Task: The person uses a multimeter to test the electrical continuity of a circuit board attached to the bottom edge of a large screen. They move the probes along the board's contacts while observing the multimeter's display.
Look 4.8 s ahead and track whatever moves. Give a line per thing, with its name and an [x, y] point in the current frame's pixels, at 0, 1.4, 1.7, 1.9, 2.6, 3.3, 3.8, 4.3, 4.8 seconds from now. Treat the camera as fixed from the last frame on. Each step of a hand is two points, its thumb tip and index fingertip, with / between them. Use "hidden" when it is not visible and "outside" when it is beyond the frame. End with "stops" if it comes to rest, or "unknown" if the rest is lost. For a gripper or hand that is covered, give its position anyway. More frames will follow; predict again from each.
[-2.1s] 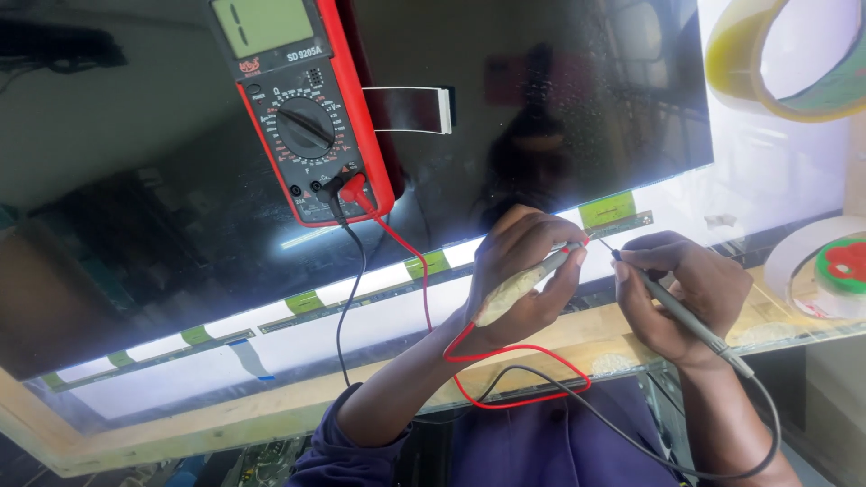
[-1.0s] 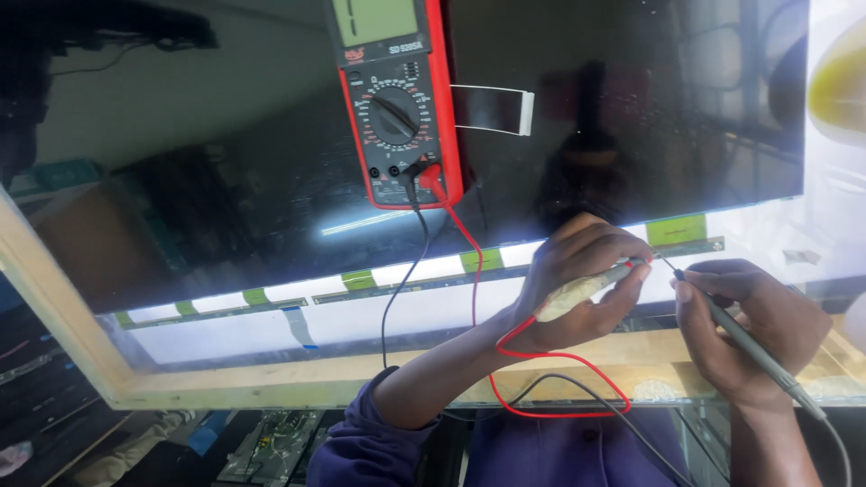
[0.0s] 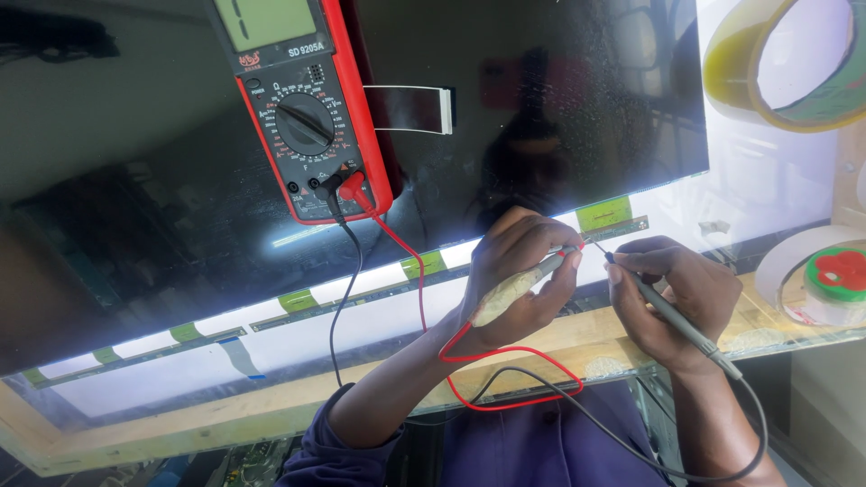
red-lead test probe with taped handle: [521, 284] [561, 407] [584, 407] [618, 394] [688, 331] [680, 326] stops
gray test probe with black lead: [673, 315] [655, 399] [646, 392] [656, 395] [528, 295] [535, 286] stops
left hand: [576, 249]/[574, 251] [618, 383]/[609, 334] [622, 392]/[614, 322] [603, 381]/[626, 307] [562, 269]/[561, 244] [573, 264]/[577, 251] [567, 263]/[573, 249] stops
right hand: [613, 263]/[626, 270] [605, 363]/[624, 343] [605, 346]/[628, 335] [632, 310]/[646, 313] [626, 268]/[640, 270] [621, 266]/[629, 271] [614, 259]/[611, 260] stops

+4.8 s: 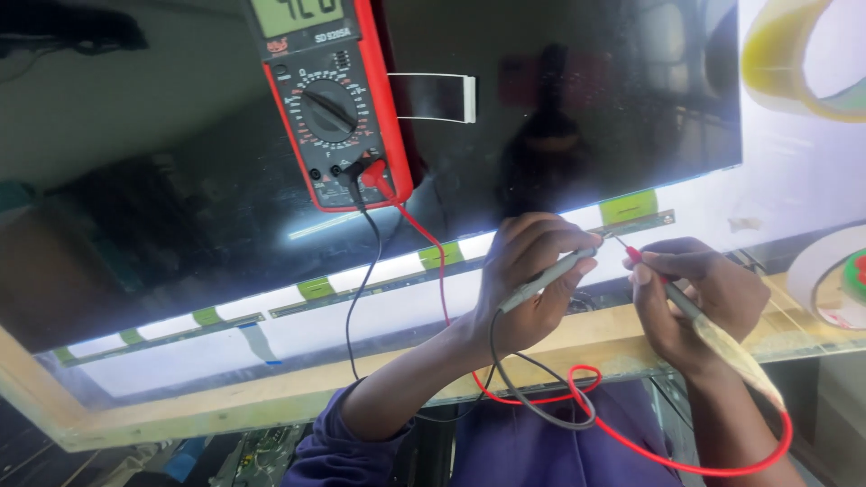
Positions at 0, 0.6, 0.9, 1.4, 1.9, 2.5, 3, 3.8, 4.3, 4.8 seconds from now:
right hand: [638, 261]/[635, 261] [640, 262]/[646, 268] [637, 263]/[647, 269] [639, 261]/[644, 260] [639, 267]/[644, 264] [640, 266]/[647, 264] [647, 261]/[648, 261] [643, 263]/[647, 256] [645, 258]/[655, 252] [640, 265]/[650, 261]

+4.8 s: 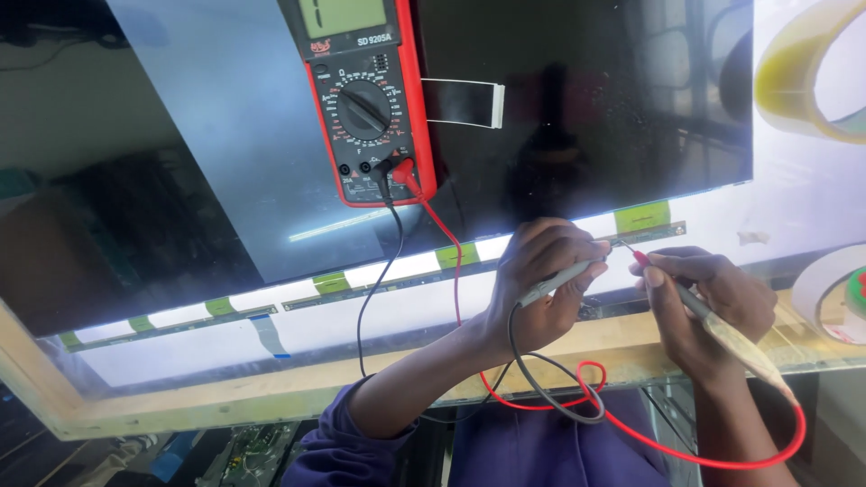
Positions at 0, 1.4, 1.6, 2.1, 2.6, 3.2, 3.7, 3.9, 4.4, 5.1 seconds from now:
gray test probe with black lead: [560, 279] [559, 276] [561, 276] [561, 275] [559, 275] [560, 277] [558, 276] [560, 277] [560, 277] [544, 307]
left hand: [599, 262]/[601, 256] [598, 262]/[598, 250] [599, 263]/[601, 252] [599, 262]/[599, 251] [599, 263]/[598, 251] [596, 258]/[600, 256] [597, 259]/[598, 255] [598, 261]/[599, 257] [597, 263]/[600, 254] [583, 281]/[586, 270]

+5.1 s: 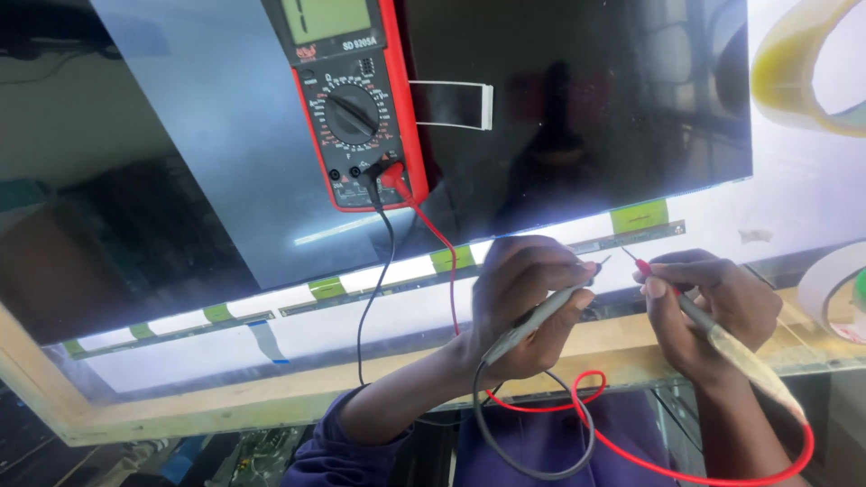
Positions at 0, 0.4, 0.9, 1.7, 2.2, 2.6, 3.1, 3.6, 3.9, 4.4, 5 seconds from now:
red-lead test probe with taped handle: [719, 337] [711, 349] [673, 360] [602, 371] [602, 373] [609, 372] [606, 364] [508, 369] [501, 360] stops
gray test probe with black lead: [541, 314] [461, 324] [456, 328] [423, 321] [409, 323] [366, 346] [363, 326] [379, 308] stops
left hand: [581, 287]/[584, 275] [496, 302]/[502, 284] [491, 307]/[493, 293] [455, 295]/[461, 285] [434, 300]/[439, 307] [397, 318]/[413, 328] [387, 303]/[405, 294] [405, 288]/[415, 282] [407, 287]/[411, 283] stops
right hand: [652, 276]/[663, 275] [652, 282]/[665, 275] [637, 289]/[648, 286] [567, 301]/[572, 304] [566, 304]/[567, 310] [568, 303]/[576, 308] [565, 297]/[579, 299] [476, 302]/[480, 306] [469, 297]/[475, 305] stops

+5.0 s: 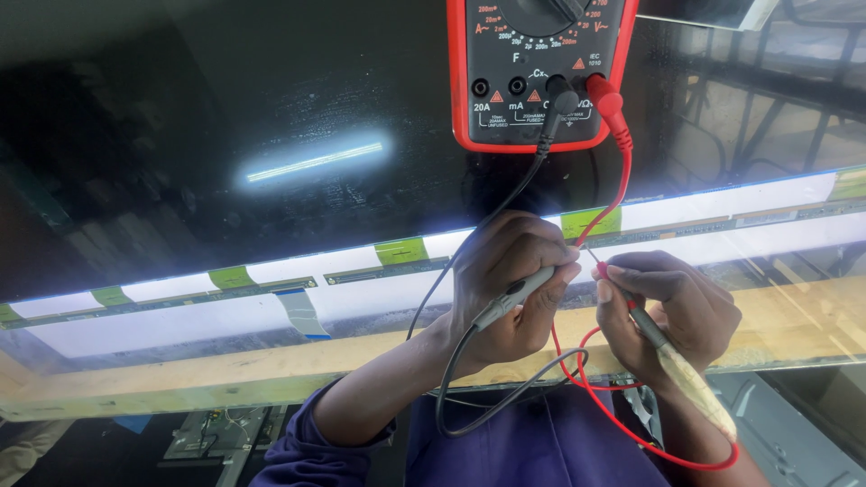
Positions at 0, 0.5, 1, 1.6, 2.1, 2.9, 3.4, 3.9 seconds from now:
gray test probe with black lead: [520, 292] [519, 292] [519, 294] [523, 295] [524, 296] [516, 296] [501, 296] [508, 293]

